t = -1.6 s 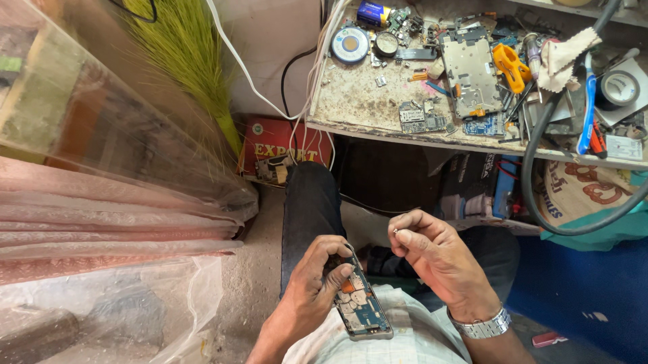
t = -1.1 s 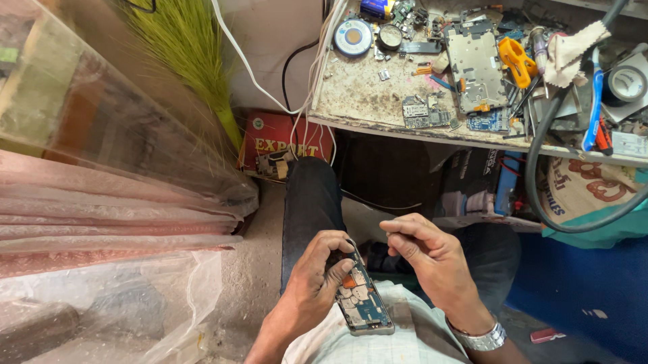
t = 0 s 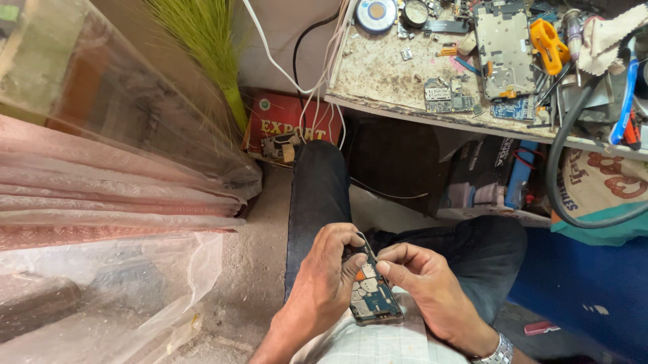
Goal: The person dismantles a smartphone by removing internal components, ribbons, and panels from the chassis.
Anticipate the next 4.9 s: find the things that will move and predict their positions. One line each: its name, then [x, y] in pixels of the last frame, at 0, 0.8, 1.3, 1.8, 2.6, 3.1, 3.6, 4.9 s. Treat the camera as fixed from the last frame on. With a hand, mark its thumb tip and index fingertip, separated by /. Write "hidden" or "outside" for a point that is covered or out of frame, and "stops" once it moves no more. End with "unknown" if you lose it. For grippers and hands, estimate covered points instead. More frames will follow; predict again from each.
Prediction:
left hand: [364, 258]/[358, 243] [368, 263]/[363, 247] [371, 265]/[367, 245] [372, 268]/[366, 248] [357, 264]/[359, 244] [353, 266]/[355, 243] stops
right hand: [383, 267]/[376, 263] [385, 271]/[383, 269] [386, 270]/[384, 269] [386, 273]/[383, 272] [389, 288]/[390, 281] [388, 295]/[389, 289] [389, 297]/[388, 291] [394, 295]/[391, 289]

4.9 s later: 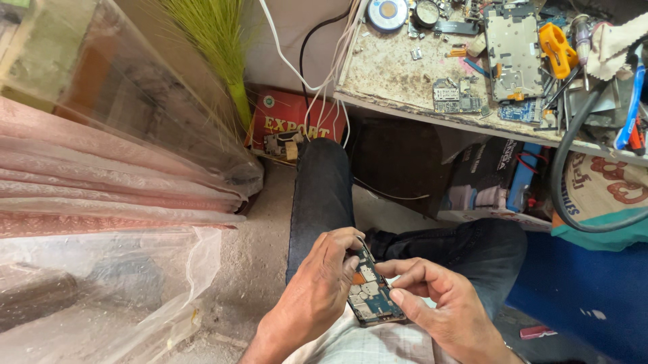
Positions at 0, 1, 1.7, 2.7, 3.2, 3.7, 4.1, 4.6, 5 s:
left hand: [354, 265]/[358, 243] [364, 268]/[363, 249] [366, 268]/[365, 251] [368, 265]/[363, 252] [368, 267]/[364, 252] [368, 266]/[362, 252] [367, 264]/[362, 250] [361, 264]/[357, 251] [358, 262]/[354, 249]
right hand: [397, 296]/[394, 290] [385, 276]/[380, 273] [386, 275]/[381, 274] [390, 271]/[381, 272] [391, 266]/[382, 271] [392, 263]/[382, 271] [396, 255]/[383, 265] [471, 97]/[473, 90] [435, 78]/[436, 73]

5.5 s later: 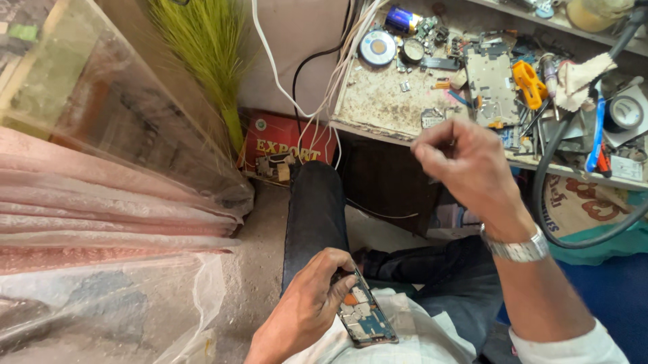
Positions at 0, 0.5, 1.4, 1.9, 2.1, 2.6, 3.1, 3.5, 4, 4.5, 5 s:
right hand: [422, 152]/[425, 148] [385, 291]/[381, 287] [385, 298]/[382, 297] [383, 298]/[384, 297] [382, 295]/[382, 296] [380, 290]/[379, 295] [381, 295]/[382, 295] stops

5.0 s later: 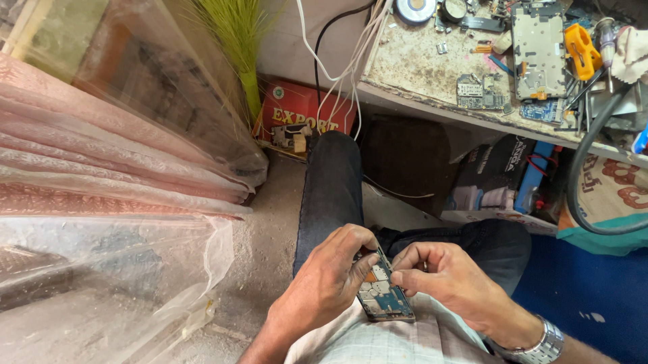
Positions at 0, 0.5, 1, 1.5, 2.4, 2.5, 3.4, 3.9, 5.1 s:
right hand: [394, 277]/[395, 278] [398, 279]/[396, 279] [400, 264]/[398, 262] [393, 264]/[395, 262] [393, 265]/[392, 268] [391, 266]/[391, 269] [405, 273]/[405, 277] [397, 277]/[397, 282] [395, 283]/[399, 285]

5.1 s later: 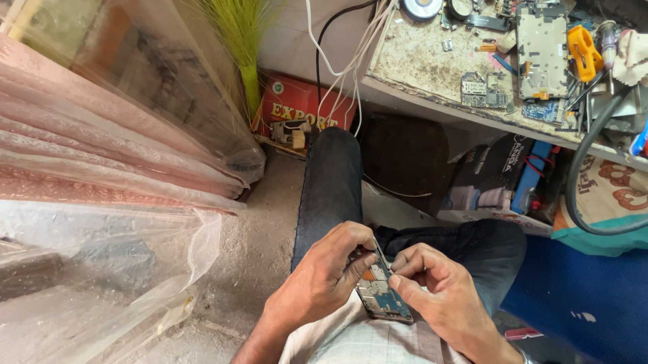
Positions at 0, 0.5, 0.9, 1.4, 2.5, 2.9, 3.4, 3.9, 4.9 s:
right hand: [394, 282]/[398, 284] [392, 281]/[398, 283] [393, 283]/[396, 279] [392, 280]/[395, 279] [392, 278]/[389, 274] [398, 278]/[392, 273] [404, 266]/[398, 272] [399, 266]/[385, 262] [393, 265]/[394, 256]

